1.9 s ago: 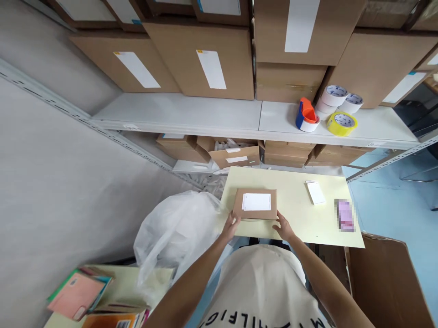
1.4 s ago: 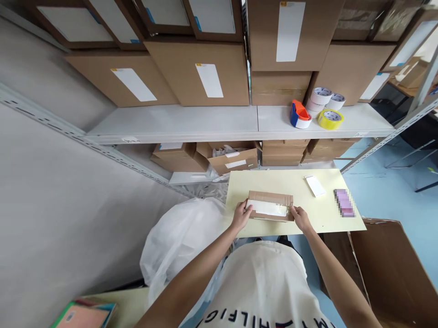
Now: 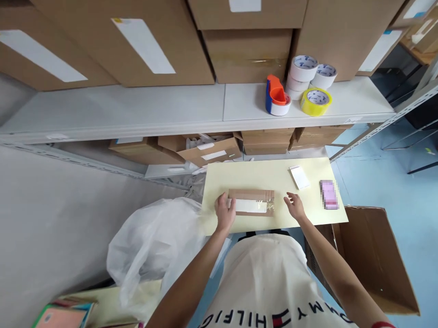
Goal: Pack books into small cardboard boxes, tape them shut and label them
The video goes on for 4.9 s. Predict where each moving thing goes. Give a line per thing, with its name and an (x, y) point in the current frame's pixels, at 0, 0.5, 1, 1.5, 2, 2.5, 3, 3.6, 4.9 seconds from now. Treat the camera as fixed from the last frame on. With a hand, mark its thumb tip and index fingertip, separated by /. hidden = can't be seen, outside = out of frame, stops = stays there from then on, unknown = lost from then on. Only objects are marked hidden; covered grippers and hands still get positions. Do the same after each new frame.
white adhesive label: hidden hidden hidden (303, 174) (299, 164) (288, 168) (285, 167) (291, 182) (245, 232)
left hand: (232, 199)/(228, 193) (295, 188)/(294, 183) (298, 186)/(294, 185) (299, 176)/(294, 174) (298, 163)/(296, 166) (303, 172)/(302, 177) (289, 156)/(286, 160) (279, 187)/(273, 185) (243, 230)/(244, 236)
right hand: (285, 197)/(286, 193) (305, 186)/(298, 183) (303, 183)/(303, 187) (306, 181)/(307, 187) (304, 176)/(304, 172) (301, 175)/(300, 178) (307, 178)/(305, 177) (299, 183)/(314, 170) (249, 227)/(250, 226)

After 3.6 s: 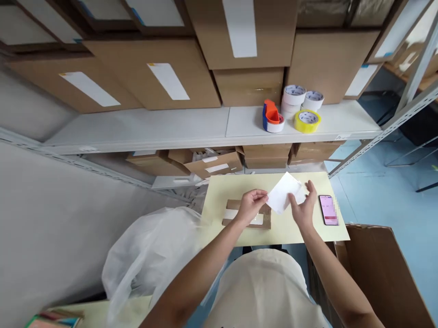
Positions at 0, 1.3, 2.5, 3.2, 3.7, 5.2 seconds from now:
white adhesive label: (283, 192) (265, 213) (263, 204) (263, 214) (260, 229) (264, 212)
left hand: (271, 197)/(266, 195) (232, 234)/(233, 241) (209, 203)/(205, 190) (223, 217)/(224, 224) (231, 227)/(230, 228) (240, 239)/(247, 215)
right hand: (291, 193)/(305, 181) (238, 233)/(240, 233) (244, 207)/(249, 215) (248, 224)/(251, 220) (252, 225)/(256, 226) (245, 234)/(251, 214)

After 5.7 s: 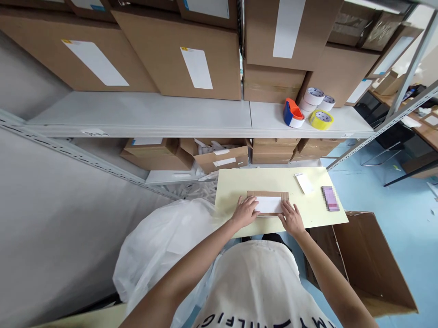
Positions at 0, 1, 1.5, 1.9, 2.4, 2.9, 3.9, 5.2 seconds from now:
small cardboard box: (268, 204) (265, 206) (325, 222) (346, 250) (336, 248) (336, 248) hidden hidden
white adhesive label: (268, 205) (263, 211) (316, 223) (338, 251) (336, 247) (336, 247) hidden hidden
orange and blue tape dispenser: (292, 112) (292, 112) (292, 112) (292, 112) (292, 112) (292, 112) (292, 112) (307, 171)
white tape roll: (296, 120) (296, 120) (296, 120) (296, 120) (296, 120) (296, 120) (296, 120) (294, 178)
left hand: (258, 211)/(260, 204) (259, 206)/(249, 195) (346, 214)/(337, 198) (379, 238)/(373, 222) (377, 246)/(378, 235) (344, 224)/(343, 218) (293, 156)/(289, 152) (290, 171)/(295, 177)
right hand: (279, 214)/(278, 203) (294, 201)/(290, 199) (378, 243)/(376, 240) (406, 281)/(412, 287) (397, 281)/(404, 284) (375, 234)/(367, 227) (313, 160)/(309, 155) (319, 169)/(301, 166)

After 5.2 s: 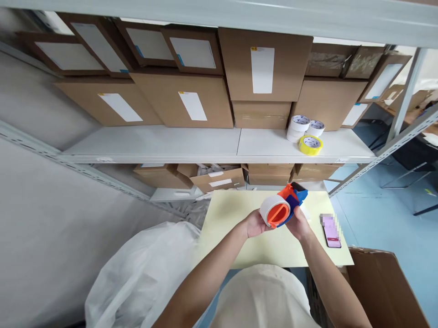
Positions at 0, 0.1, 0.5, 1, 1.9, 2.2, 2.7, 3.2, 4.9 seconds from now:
orange and blue tape dispenser: (287, 204) (287, 214) (281, 232) (282, 239) (302, 229) (304, 225) (307, 228) (327, 162) (274, 238)
white tape roll: (274, 210) (276, 217) (271, 232) (273, 238) (282, 251) (276, 227) (273, 194) (290, 130) (247, 153)
left hand: (269, 203)/(276, 210) (261, 206)/(271, 213) (264, 241)/(265, 238) (267, 257)/(263, 244) (284, 244)/(279, 242) (282, 230)/(280, 228) (272, 189)/(267, 189) (286, 121)/(285, 124) (258, 214)/(258, 214)
right hand: (297, 205)/(282, 197) (297, 216)/(286, 206) (287, 232)/(281, 227) (288, 239)/(283, 237) (303, 224)/(302, 221) (305, 218)/(303, 217) (309, 222)/(308, 220) (328, 164)/(329, 159) (291, 227)/(300, 221)

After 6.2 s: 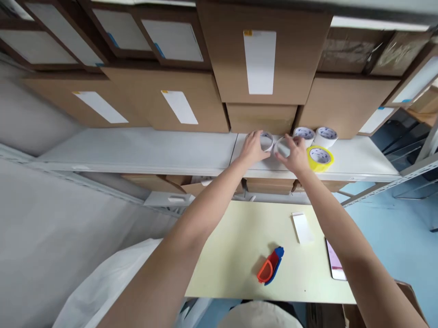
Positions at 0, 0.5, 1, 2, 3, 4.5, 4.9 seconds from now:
white tape roll: (266, 142) (260, 142) (237, 135) stops
white tape roll: (283, 148) (280, 145) (255, 136) (258, 139) stops
yellow tape roll: (320, 159) (320, 159) (320, 159) (311, 190) (261, 295) (290, 303) (264, 288)
left hand: (268, 154)/(264, 132) (258, 149)/(259, 144) (234, 144)/(237, 136) (293, 206)/(289, 187) outside/(250, 282) outside/(253, 289) outside/(274, 327)
right hand: (276, 154)/(284, 137) (280, 157)/(280, 148) (247, 158)/(244, 143) (317, 207)/(317, 200) outside/(274, 308) outside/(272, 314) outside/(287, 317)

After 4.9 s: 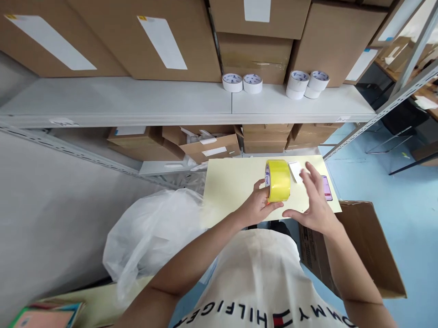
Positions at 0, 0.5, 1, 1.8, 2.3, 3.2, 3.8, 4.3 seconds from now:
yellow tape roll: (277, 180) (278, 185) (285, 184) (283, 188) (278, 188) (274, 187) (273, 188) (273, 195)
left hand: (284, 203)/(287, 200) (282, 205)/(287, 198) (295, 209)/(297, 192) (298, 216)/(293, 201) (284, 210)/(282, 204) (282, 209)/(279, 203) (282, 210)/(279, 204) (286, 215)/(280, 210)
right hand: (280, 211)/(299, 170) (285, 202)/(280, 188) (286, 217)/(283, 205) (288, 213)/(285, 199) (286, 201)/(280, 198) (283, 200)/(279, 195) (283, 203)/(280, 204) (294, 199)/(288, 205)

